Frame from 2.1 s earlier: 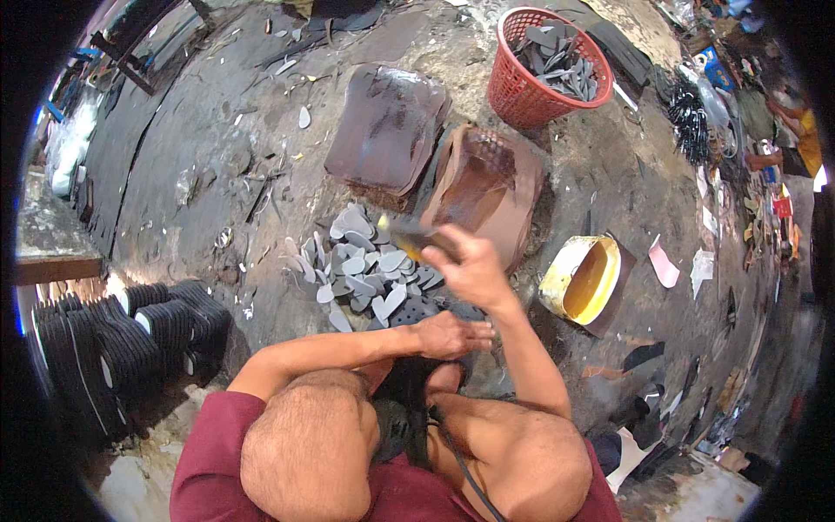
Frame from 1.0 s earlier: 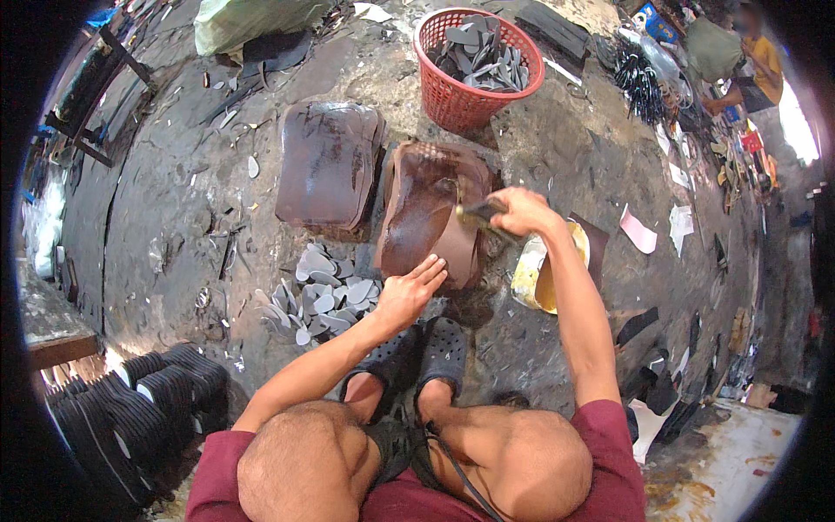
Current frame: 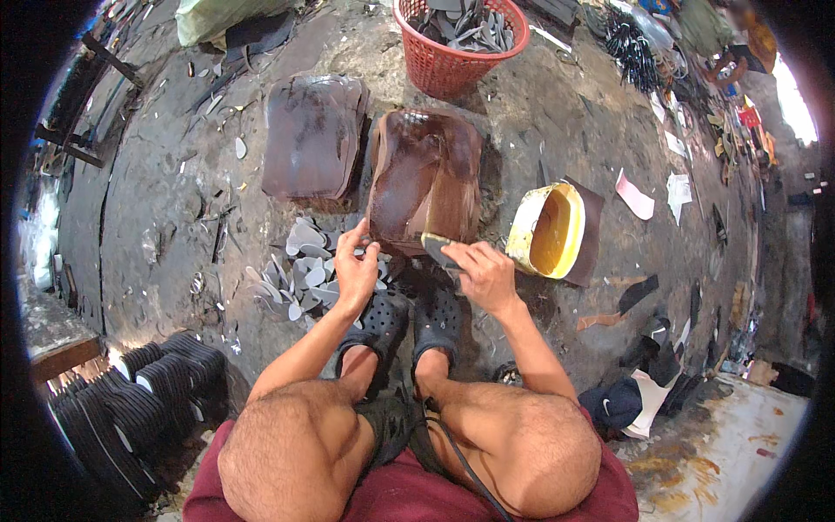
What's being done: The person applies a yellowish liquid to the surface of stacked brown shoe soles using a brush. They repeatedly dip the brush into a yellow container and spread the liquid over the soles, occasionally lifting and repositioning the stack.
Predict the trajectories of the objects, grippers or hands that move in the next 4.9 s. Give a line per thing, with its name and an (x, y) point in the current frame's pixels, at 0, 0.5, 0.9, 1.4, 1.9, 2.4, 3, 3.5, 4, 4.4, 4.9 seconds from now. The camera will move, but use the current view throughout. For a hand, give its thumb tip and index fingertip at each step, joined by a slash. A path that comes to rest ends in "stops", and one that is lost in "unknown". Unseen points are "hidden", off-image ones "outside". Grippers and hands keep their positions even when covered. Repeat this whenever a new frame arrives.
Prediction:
flat dark glue spreader: (441, 249) (425, 126) (410, 216) (416, 240) (514, 192) (524, 188) (418, 142) (576, 227) (593, 283) (612, 194) (457, 151)
brown sole sheet: (425, 180) (425, 180) (425, 180) (425, 180) (422, 174) (316, 132) stops
left hand: (374, 244)/(368, 220) (375, 249)/(366, 222) (370, 251)/(370, 224) (371, 237)/(369, 223) (387, 194)/(379, 169) (283, 165)/(271, 152) (413, 256)/(428, 229) (403, 233)/(412, 250) (421, 258)/(423, 258) (400, 242)/(415, 218) (402, 249)/(415, 229)
right hand: (459, 264)/(447, 246) (441, 135)/(432, 117) (436, 229)/(416, 213) (437, 265)/(428, 241) (514, 203)/(525, 190) (522, 198)/(533, 191) (421, 162)/(415, 145) (580, 229)/(595, 217) (600, 280)/(608, 258) (618, 206)/(623, 185) (469, 145)/(485, 124)

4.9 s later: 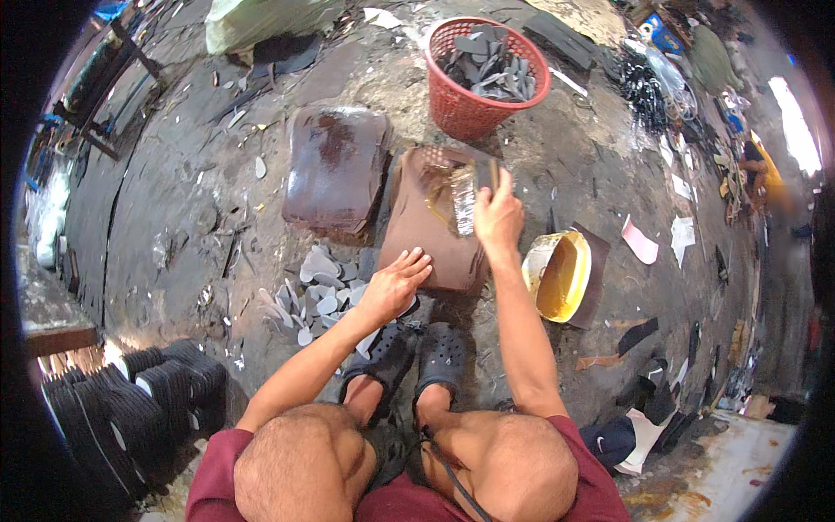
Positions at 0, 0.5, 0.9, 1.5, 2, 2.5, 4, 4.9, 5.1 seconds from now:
flat dark glue spreader: (475, 196) (401, 185) (438, 169) (403, 210) (387, 250) (463, 203) (479, 194) (459, 166) (430, 200)
left hand: (414, 286)/(428, 267) (425, 300)/(441, 275) (422, 292)/(440, 267) (429, 297)/(444, 271) (443, 313)/(457, 291) (449, 314)/(473, 294) (436, 295)/(454, 277) (382, 281)/(380, 255) (377, 279)/(381, 258)
right hand: (486, 191)/(503, 171) (424, 179)/(404, 171) (453, 178)/(447, 160) (421, 218)/(417, 211) (416, 252)/(410, 242) (467, 225)/(474, 204) (486, 209)/(491, 190) (461, 185)/(453, 168) (448, 213)/(438, 198)

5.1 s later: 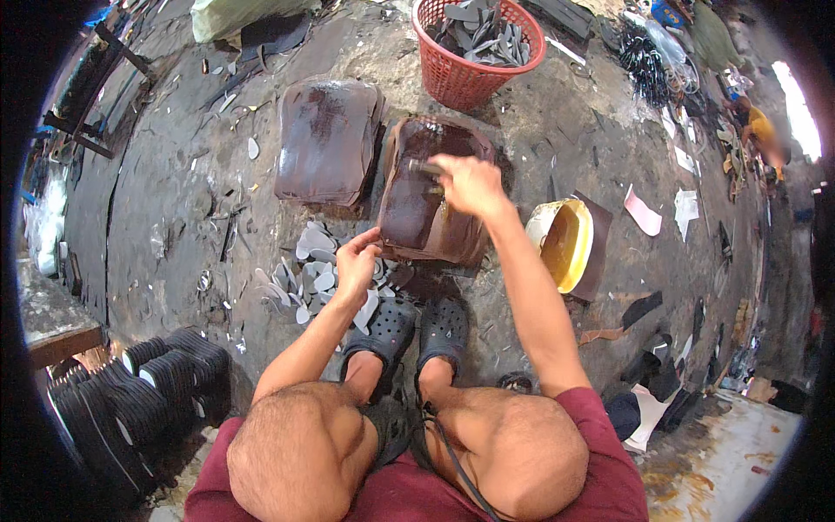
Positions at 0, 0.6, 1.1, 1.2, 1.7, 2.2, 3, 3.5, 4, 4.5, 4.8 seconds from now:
flat dark glue spreader: (427, 168) (412, 265) (532, 198) (533, 200) (527, 200) (445, 125) (408, 126) (416, 158) (408, 178) (386, 242) (497, 122)
brown sole sheet: (436, 189) (436, 189) (438, 182) (416, 169) (331, 130) (328, 138) stops
left hand: (375, 251)/(379, 230) (371, 246)/(381, 230) (399, 202)/(383, 180) (371, 178)/(357, 156) (297, 169)/(281, 153) (413, 259)/(425, 233) (420, 270)/(436, 245) (424, 266)/(442, 241) (437, 273)/(451, 246) (453, 319)/(472, 305) (434, 261)/(451, 237)
right hand: (445, 180)/(435, 166) (425, 276)/(408, 257) (532, 208)/(539, 207) (538, 210)/(543, 212) (528, 205)/(534, 210) (455, 142)/(449, 123) (427, 140)/(417, 128) (433, 167)/(423, 150) (426, 190)/(418, 177) (407, 249)/(407, 229) (503, 136)/(498, 113)

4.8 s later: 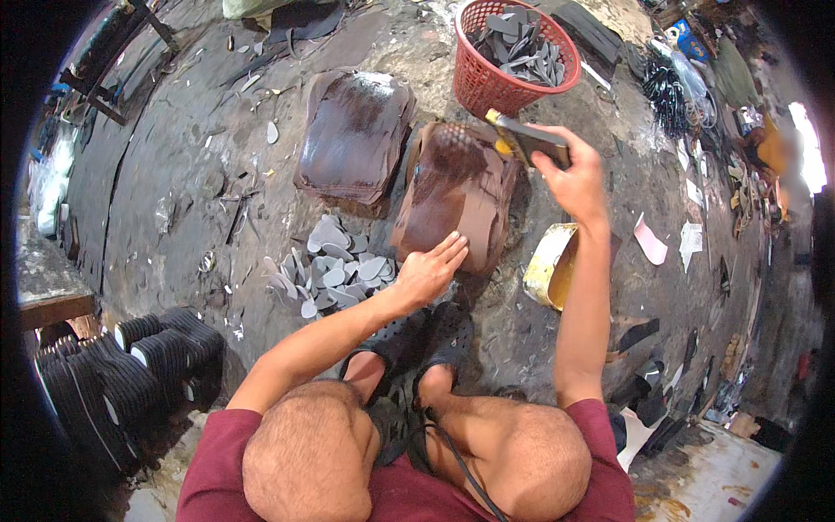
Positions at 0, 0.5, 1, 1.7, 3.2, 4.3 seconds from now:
flat dark glue spreader: (528, 141) (461, 164) (498, 190) (457, 278) (440, 270) (587, 241)
brown sole sheet: (455, 198) (455, 198) (455, 198) (455, 198) (455, 198) (396, 107)
left hand: (446, 269)/(465, 248) (436, 274)/(457, 253) (443, 261)/(460, 240) (397, 256)/(395, 229) (401, 250)/(401, 232) (370, 124)/(349, 112)
right hand: (532, 156)/(530, 133) (483, 159)/(461, 156) (513, 201)/(518, 178) (479, 283)/(471, 263) (465, 283)/(460, 258) (588, 251)/(593, 243)

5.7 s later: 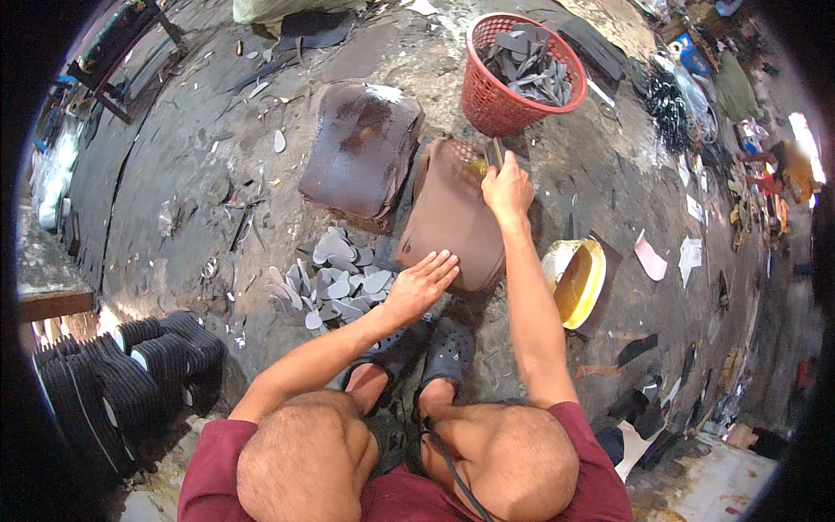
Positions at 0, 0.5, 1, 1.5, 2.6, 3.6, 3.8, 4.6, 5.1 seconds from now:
flat dark glue spreader: (492, 157) (408, 205) (398, 244) (411, 249) (485, 168) (483, 260) (473, 288) (467, 178) (447, 276)
left hand: (436, 289)/(456, 267) (439, 292)/(458, 265) (443, 288)/(462, 260) (462, 336)/(482, 320) (446, 284)/(463, 264) (426, 253)/(440, 234) (414, 251)/(425, 233) (395, 259)/(393, 238) (398, 266)/(397, 243)
right hand: (492, 169)/(505, 158) (453, 195)/(427, 186) (438, 230)/(418, 218) (434, 258)/(428, 246) (507, 176)/(488, 164) (496, 273)/(487, 253) (487, 293)/(482, 270) (485, 190)/(467, 174) (457, 290)/(440, 271)

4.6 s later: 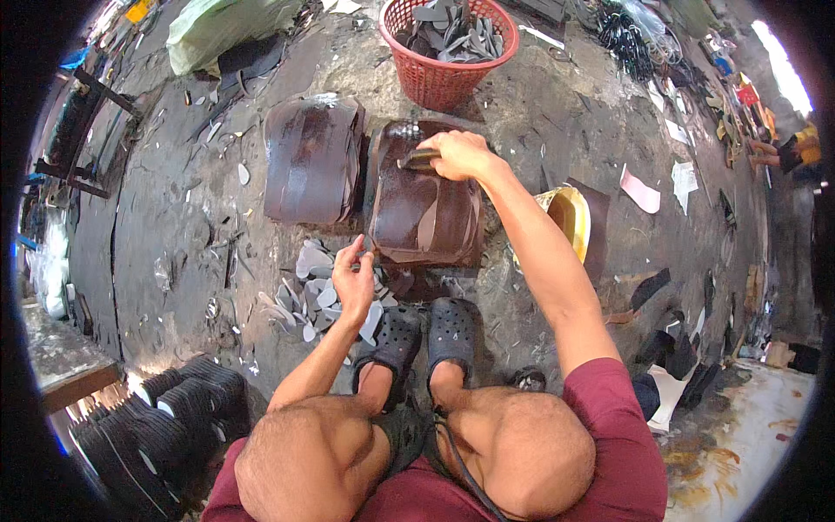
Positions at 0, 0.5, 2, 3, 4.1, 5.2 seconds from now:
flat dark glue spreader: (420, 159) (422, 260) (586, 223) (593, 291) (436, 143) (389, 193)
left hand: (372, 256)/(365, 237) (377, 262)/(373, 240) (315, 226)/(293, 212) (400, 244)/(412, 256) (415, 272)/(423, 244) (431, 275)/(440, 247)
right hand: (441, 166)/(420, 155) (436, 271)/(414, 257) (591, 227)/(608, 216) (605, 296)/(601, 274) (442, 145)/(453, 128) (413, 207)/(397, 198)

